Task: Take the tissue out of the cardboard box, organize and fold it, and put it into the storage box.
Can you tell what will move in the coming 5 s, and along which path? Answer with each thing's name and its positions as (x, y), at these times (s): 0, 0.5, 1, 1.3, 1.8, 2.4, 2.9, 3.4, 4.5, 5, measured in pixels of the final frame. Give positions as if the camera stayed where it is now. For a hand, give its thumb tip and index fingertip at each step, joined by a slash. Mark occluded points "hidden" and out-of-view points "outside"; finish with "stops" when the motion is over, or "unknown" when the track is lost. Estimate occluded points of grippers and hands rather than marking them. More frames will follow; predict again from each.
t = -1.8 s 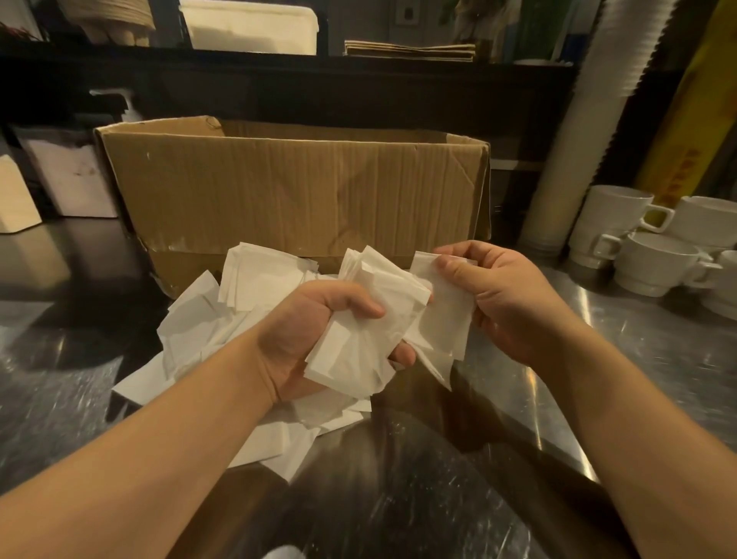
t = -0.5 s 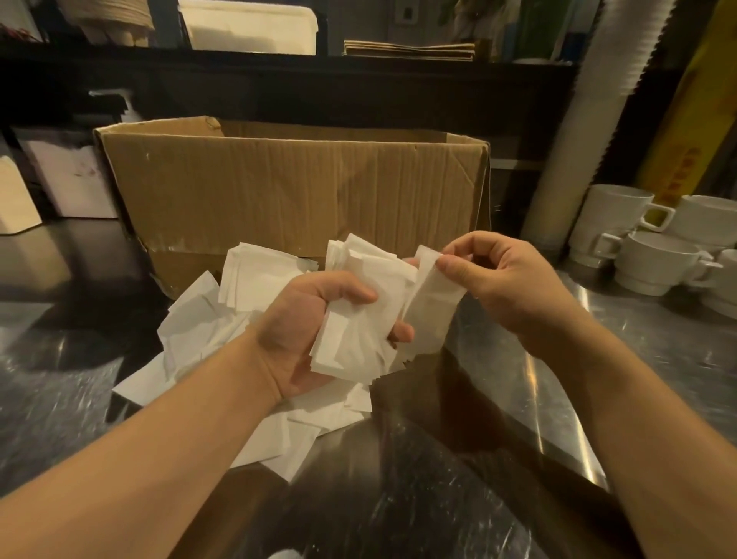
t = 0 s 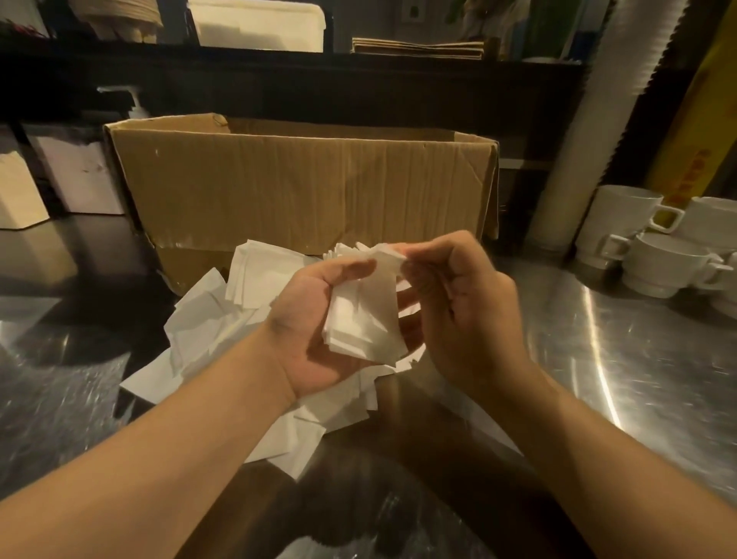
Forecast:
stack of folded white tissues: (359, 307) (365, 301) (353, 293) (339, 289) (340, 291) (340, 292) (341, 293) (342, 293) (372, 319) (354, 300)
white tissue: (378, 300) (369, 293) (354, 277) (339, 273) (341, 277) (342, 278) (342, 279) (344, 279) hidden hidden
small bunch of white tissues: (409, 357) (409, 357) (409, 357) (407, 310) (422, 309) (445, 312) (440, 335) (429, 337) (440, 343) (440, 343)
left hand: (377, 270)/(416, 267) (353, 231)/(408, 281) (366, 261)/(387, 263) (349, 254)/(369, 256) (351, 258)/(374, 261) (353, 259)/(375, 264) (354, 260)/(375, 265) (354, 262)/(377, 267) (393, 256)/(432, 279) (370, 261)/(393, 270)
right hand: (411, 260)/(408, 252) (382, 294)/(375, 279) (438, 248)/(428, 256) (417, 290)/(430, 284) (431, 286)/(428, 281) (456, 264)/(450, 250) (445, 298)/(444, 279) (434, 348)/(415, 320) (400, 274)/(403, 250) (414, 330)/(415, 308)

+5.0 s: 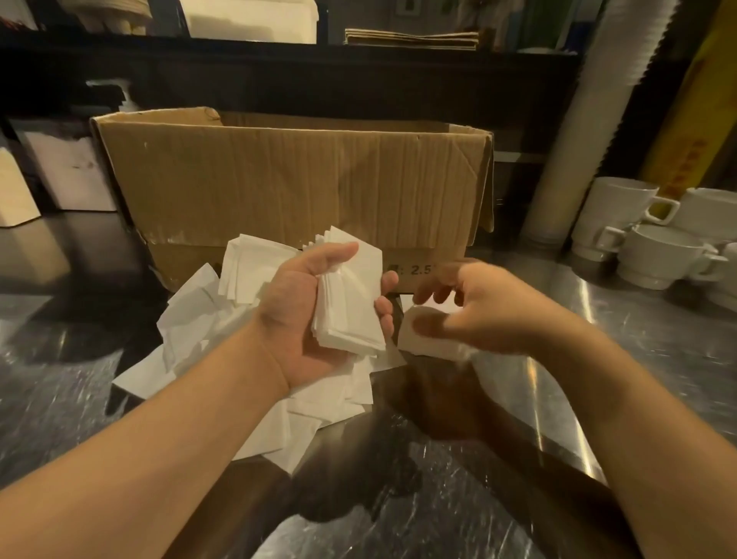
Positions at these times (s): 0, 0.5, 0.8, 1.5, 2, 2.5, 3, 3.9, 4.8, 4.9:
stack of folded white tissues: (349, 294) (346, 293) (346, 293) (346, 293) (344, 292) (345, 292) (353, 297) (367, 314) (346, 293) (345, 293)
small bunch of white tissues: (428, 330) (428, 323) (430, 326) (426, 325) (427, 312) stops
white tissue: hidden hidden hidden hidden (445, 272) (440, 324) (449, 319) (386, 327) hidden hidden
white tissue: hidden hidden hidden hidden hidden (411, 389) (411, 389) (411, 389) (417, 376) (417, 376)
left hand: (365, 254)/(388, 264) (357, 254)/(380, 265) (356, 255)/(380, 265) (355, 254)/(379, 264) (355, 255)/(382, 264) (354, 253)/(377, 263) (375, 264)/(404, 274) (407, 271)/(433, 286) (358, 250)/(380, 263) (357, 249)/(379, 264)
right hand: (410, 324)/(411, 301) (442, 317)/(420, 289) (428, 344)/(412, 304) (429, 342)/(419, 311) (447, 262)/(443, 252) (429, 323)/(437, 286) (446, 262)/(432, 269) (395, 275)/(396, 266) (429, 331)/(445, 295) (424, 329)/(441, 306)

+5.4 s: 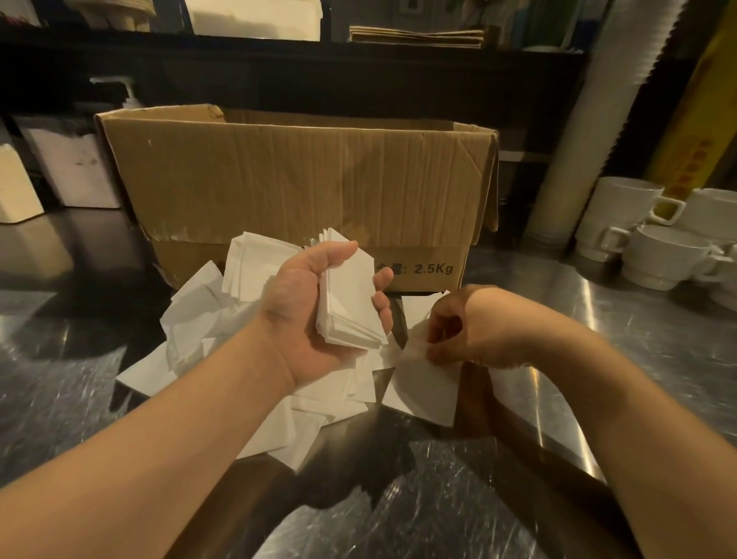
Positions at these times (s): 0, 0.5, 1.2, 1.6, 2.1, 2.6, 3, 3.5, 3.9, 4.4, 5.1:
stack of folded white tissues: (350, 293) (347, 292) (349, 293) (348, 292) (348, 293) (349, 292) (347, 292) (349, 292) (346, 287) (360, 300) (369, 306)
small bunch of white tissues: (419, 310) (419, 310) (419, 310) (419, 310) (419, 310) (419, 310) (427, 325) (437, 300) (411, 271) (379, 292) hidden
white tissue: (424, 378) (434, 328) (432, 298) (411, 336) (451, 292) (422, 313) (417, 306) (421, 292) (438, 273) (390, 293) hidden
left hand: (364, 250)/(381, 264) (361, 251)/(379, 263) (362, 252)/(380, 264) (361, 251)/(379, 264) (360, 252)/(380, 265) (361, 252)/(378, 262) (362, 253)/(379, 262) (359, 254)/(379, 265) (365, 255)/(384, 266) (374, 239)/(413, 265) (380, 237)/(417, 273)
right hand: (424, 354)/(423, 342) (466, 301)/(459, 292) (445, 270)/(442, 264) (392, 351)/(398, 319) (460, 258)/(456, 254) (436, 305)/(428, 281) (443, 335)/(410, 302) (439, 293)/(433, 275) (441, 253)/(429, 248) (403, 269)/(407, 267) (417, 251)/(412, 258)

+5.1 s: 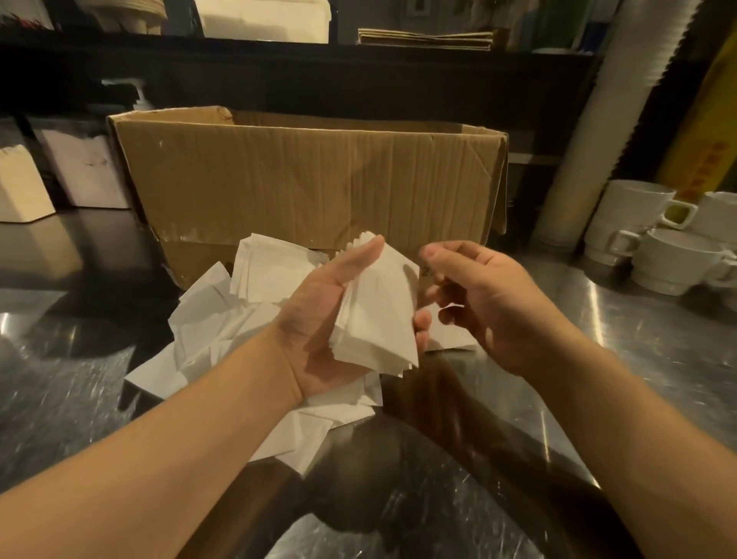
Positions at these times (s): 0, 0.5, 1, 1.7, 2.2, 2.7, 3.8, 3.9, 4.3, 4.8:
stack of folded white tissues: (378, 309) (359, 292) (359, 294) (357, 292) (355, 288) (375, 311) (357, 294) stops
white tissue: (448, 327) (439, 320) (431, 324) (427, 316) (442, 285) (398, 300) hidden hidden hidden hidden
crumpled white tissue: hidden hidden hidden hidden (450, 338) (450, 338) (450, 338) (450, 338) (442, 363) (474, 293)
left hand: (389, 240)/(425, 276) (371, 245)/(394, 266) (372, 249)/(392, 267) (370, 251)/(391, 265) (368, 248)/(386, 260) (396, 243)/(430, 273) (370, 250)/(394, 267) (369, 250)/(393, 267) (371, 251)/(392, 265) (375, 259)/(406, 268)
right hand: (426, 254)/(421, 261) (431, 314)/(458, 302) (433, 307)/(438, 283) (439, 311)/(428, 312) (447, 285)/(445, 276) (410, 280)/(405, 286) (450, 289)/(451, 305) (445, 304)/(448, 303) (424, 347)/(426, 314) (455, 260)/(445, 250)

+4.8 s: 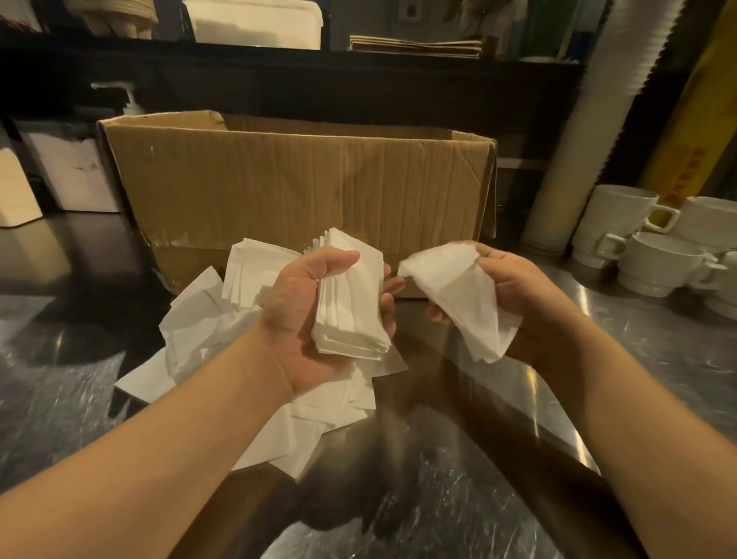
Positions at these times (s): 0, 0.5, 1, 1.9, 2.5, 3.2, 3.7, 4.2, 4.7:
stack of folded white tissues: (350, 296) (362, 304) (347, 288) (334, 281) (348, 294) (357, 302) (359, 304) (358, 303) (375, 314)
crumpled white tissue: (463, 296) (458, 307) (439, 310) (435, 298) (450, 298) (431, 312) (428, 306) (403, 310) (390, 311)
left hand: (366, 263)/(397, 271) (378, 285)/(431, 286) (357, 263)/(411, 256) (346, 259)/(416, 247) (354, 277)/(409, 266) (365, 282)/(423, 280) (373, 293)/(423, 283) (386, 279)/(419, 279) (398, 264)/(429, 278)
right hand: (445, 264)/(435, 254) (433, 283)/(427, 276) (411, 318)/(421, 309) (427, 285)/(423, 282) (445, 261)/(442, 244) (436, 266)/(435, 268) (433, 266)/(428, 269) (432, 262)/(419, 274) (403, 261)/(406, 257)

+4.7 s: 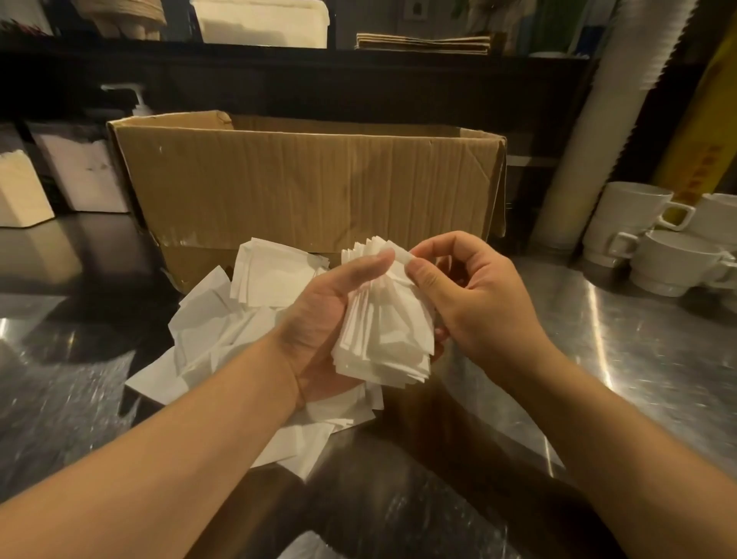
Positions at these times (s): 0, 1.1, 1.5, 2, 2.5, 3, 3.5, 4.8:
stack of folded white tissues: (383, 315) (461, 317) (507, 350) (503, 350) (500, 349) (498, 349) (495, 345) (491, 351)
crumpled white tissue: (400, 311) hidden hidden hidden hidden hidden (535, 360) (531, 338)
left hand: (407, 264)/(438, 277) (472, 359)/(435, 260) (513, 386)/(483, 278) (492, 375)/(483, 283) (494, 377)/(483, 281) (488, 377)/(486, 280) (492, 378)/(483, 279) (484, 365)/(482, 282)
right hand: (412, 261)/(414, 256) (479, 352)/(464, 295) (523, 383)/(525, 281) (549, 354)/(555, 320) (538, 348)/(536, 337) (536, 353)/(532, 321) (553, 342)/(564, 324) (563, 314)/(565, 311)

